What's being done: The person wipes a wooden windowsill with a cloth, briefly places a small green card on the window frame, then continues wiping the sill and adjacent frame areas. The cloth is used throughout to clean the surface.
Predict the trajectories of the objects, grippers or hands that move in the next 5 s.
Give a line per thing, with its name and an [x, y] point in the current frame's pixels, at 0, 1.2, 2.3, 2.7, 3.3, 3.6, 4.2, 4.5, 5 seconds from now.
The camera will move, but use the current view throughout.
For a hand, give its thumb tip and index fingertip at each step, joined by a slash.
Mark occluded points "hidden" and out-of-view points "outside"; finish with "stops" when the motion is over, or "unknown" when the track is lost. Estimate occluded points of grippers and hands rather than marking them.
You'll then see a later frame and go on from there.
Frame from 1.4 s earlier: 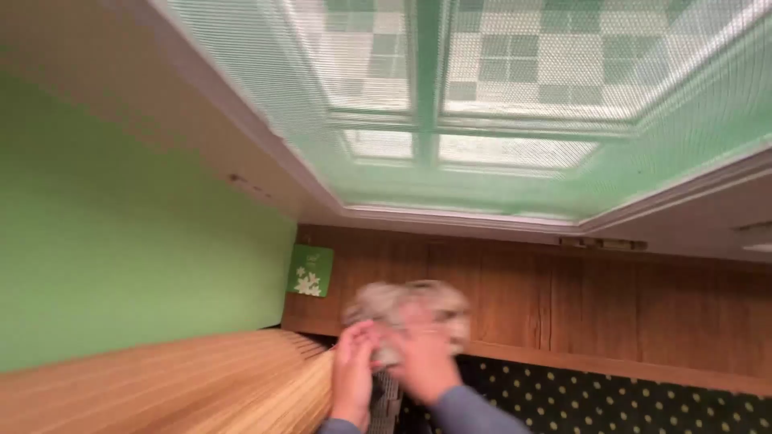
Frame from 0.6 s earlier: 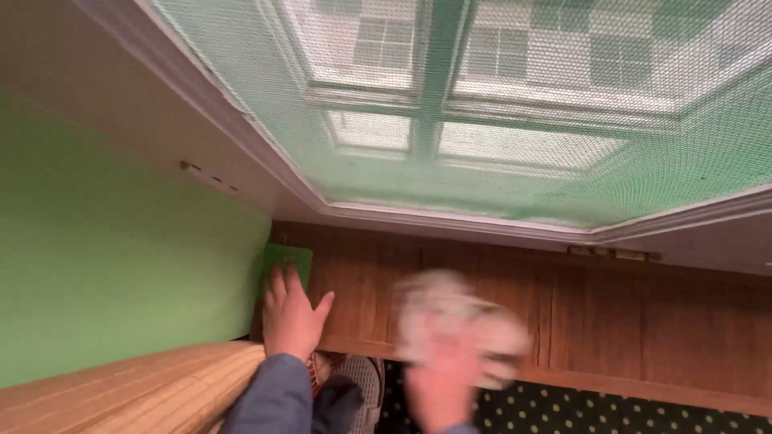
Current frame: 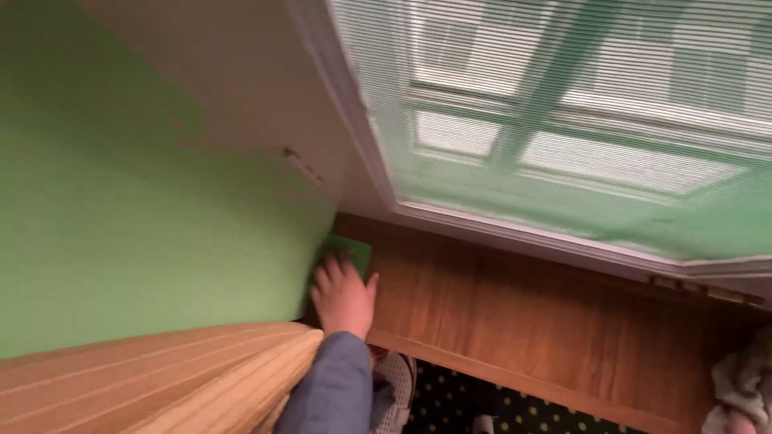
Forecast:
crumpled beige cloth: [745, 383] [363, 317] [554, 325] [379, 298] outside [431, 317] [361, 318] [371, 252] [694, 346]
green floral card with hook: [347, 257] [286, 282] [327, 277] [325, 283] [364, 287] [332, 288] [303, 294] [304, 300] [340, 300]
left hand: [377, 277]/[341, 253] [274, 309]/[266, 281] [310, 300]/[307, 278] [306, 306]/[310, 278] [348, 312]/[355, 285] [312, 314]/[310, 281] [286, 323]/[283, 288] [287, 326]/[287, 294] [324, 328]/[325, 294]
right hand: [659, 392]/[659, 364] [326, 373]/[326, 338] [505, 329]/[505, 292] [359, 358]/[356, 321] [737, 425]/outside [403, 345]/[397, 327] [337, 363]/[328, 349] [366, 280]/[350, 257] [664, 368]/[677, 334]

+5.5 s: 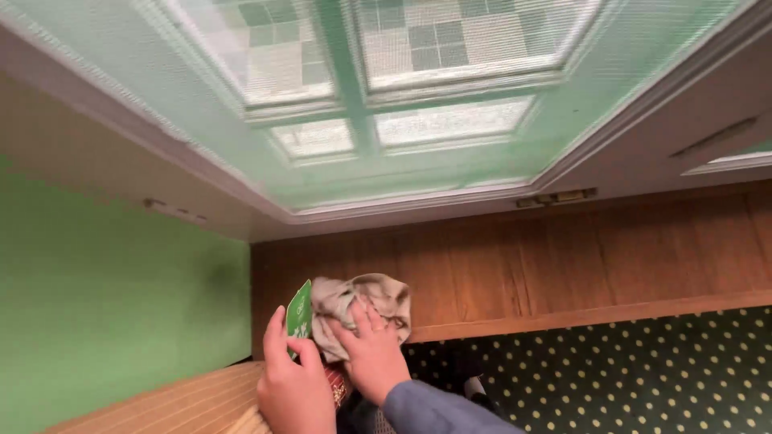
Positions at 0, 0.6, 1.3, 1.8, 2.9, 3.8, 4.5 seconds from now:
crumpled beige cloth: [361, 311] [706, 288] [488, 259] [680, 249] [591, 295] stops
green floral card with hook: [299, 313] [393, 263] [414, 245] [407, 257] [514, 324] outside outside
left hand: [286, 346]/[282, 313] [392, 284]/[388, 255] [415, 264]/[412, 233] [409, 277]/[405, 246] [494, 379]/[518, 324] outside unknown
right hand: [346, 358]/[331, 321] [667, 329]/[669, 294] [477, 290]/[462, 268] [633, 268]/[664, 231] [596, 339]/[592, 325] unknown

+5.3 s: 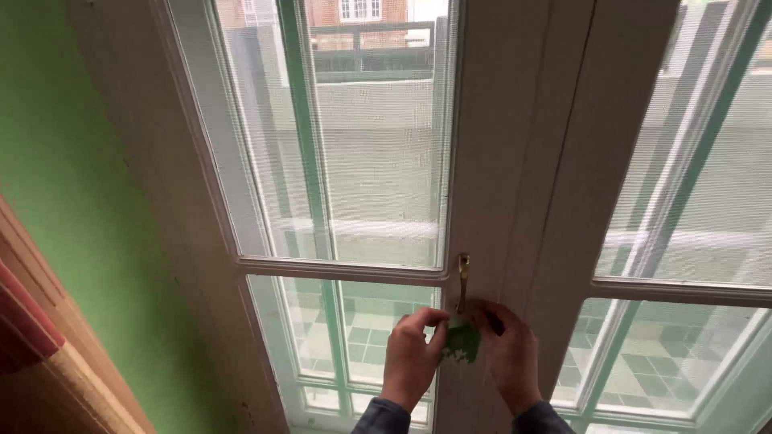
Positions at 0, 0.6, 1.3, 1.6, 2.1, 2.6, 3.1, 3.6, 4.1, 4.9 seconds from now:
green floral card with hook: [460, 340] [453, 347] [456, 340] [453, 356] [433, 362] stops
left hand: [444, 324]/[449, 320] [433, 325]/[442, 324] [442, 323]/[448, 312] [436, 323]/[441, 315] [397, 393]/[403, 392] outside outside outside outside outside
right hand: [478, 313]/[473, 306] [466, 313]/[464, 308] [460, 313]/[467, 303] [480, 328]/[488, 317] outside outside outside outside outside outside

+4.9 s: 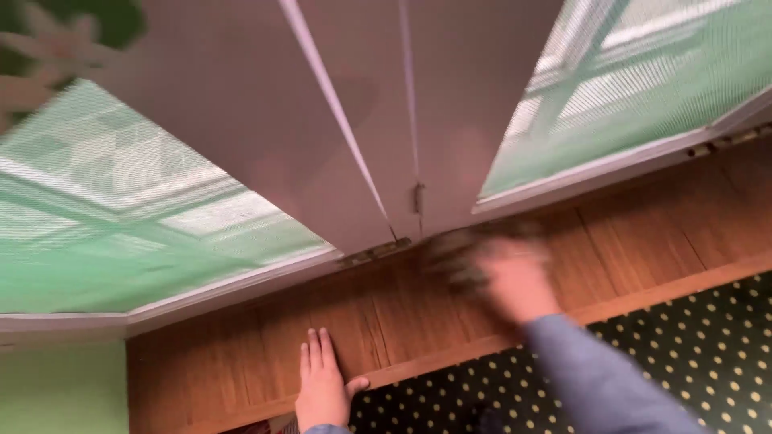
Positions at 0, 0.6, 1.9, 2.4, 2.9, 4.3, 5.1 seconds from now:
crumpled beige cloth: [485, 259] [400, 292] [643, 266] [437, 336] [440, 341] [507, 258] [582, 273]
left hand: [369, 382]/[320, 329] [369, 381]/[322, 328] [372, 378]/[322, 326] [371, 380]/[323, 327] [371, 377]/[324, 325] [438, 361]/[411, 280] [438, 360]/[411, 311]
right hand: [477, 279]/[468, 267] [368, 318]/[356, 310] [619, 269]/[595, 251] [416, 376]/[404, 340] [438, 386]/[409, 353] [491, 274]/[474, 242] [574, 279]/[562, 255]

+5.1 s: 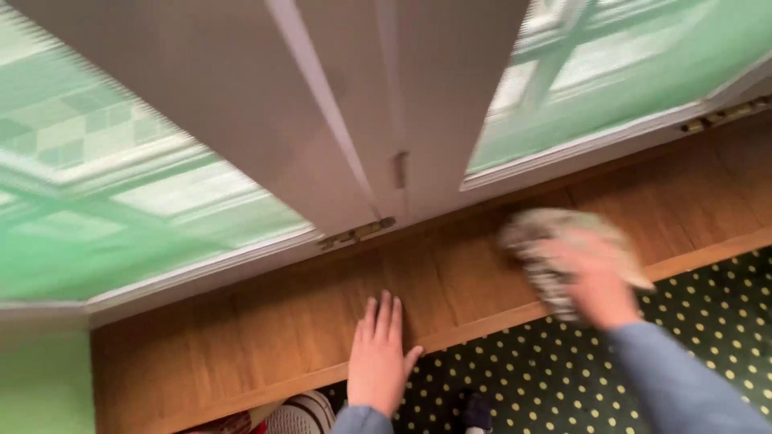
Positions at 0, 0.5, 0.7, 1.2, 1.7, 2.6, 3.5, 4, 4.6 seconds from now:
crumpled beige cloth: [572, 257] [327, 334] [308, 355] [483, 320] [296, 384] [277, 349] [344, 332] [489, 282] [294, 358]
left hand: [424, 348]/[396, 298] [326, 395]/[322, 389] [268, 424]/[258, 409] [267, 390]/[236, 401] [268, 391]/[238, 399] [278, 388]/[242, 396] [272, 385]/[241, 394] [265, 386]/[235, 397] [268, 390]/[240, 395]
right hand: [564, 263]/[551, 239] [282, 340]/[285, 343] [297, 392]/[271, 380] [489, 360]/[448, 324] [281, 384]/[276, 367] [248, 395]/[230, 357] [323, 347]/[319, 320] [472, 301]/[459, 271] [274, 417]/[252, 375]

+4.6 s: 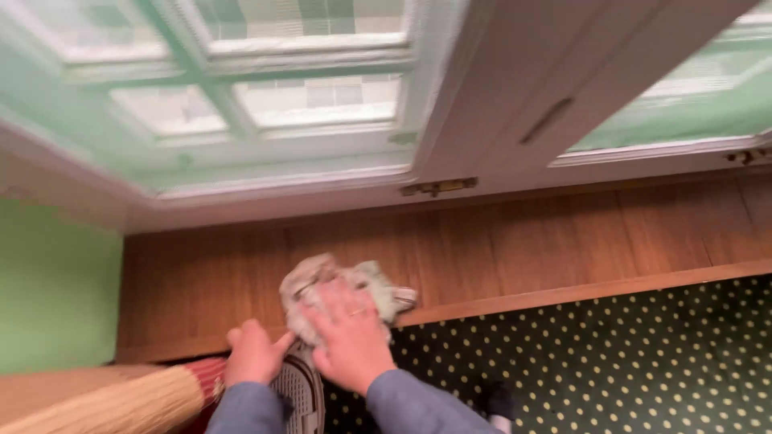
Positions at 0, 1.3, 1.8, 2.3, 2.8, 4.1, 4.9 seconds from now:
crumpled beige cloth: [344, 299] [628, 226] [500, 241] [715, 225] [515, 271] [532, 237] [516, 282]
left hand: [295, 332]/[262, 334] [456, 292]/[406, 290] [453, 296]/[410, 288] [460, 291]/[415, 286] [438, 300]/[405, 288] [455, 299]/[413, 289] [454, 284]/[412, 285]
right hand: [318, 351]/[302, 307] [593, 216]/[623, 209] [484, 265]/[476, 231] [690, 223]/[711, 204] [483, 301]/[489, 258] [524, 265]/[512, 225] [480, 313]/[493, 273]

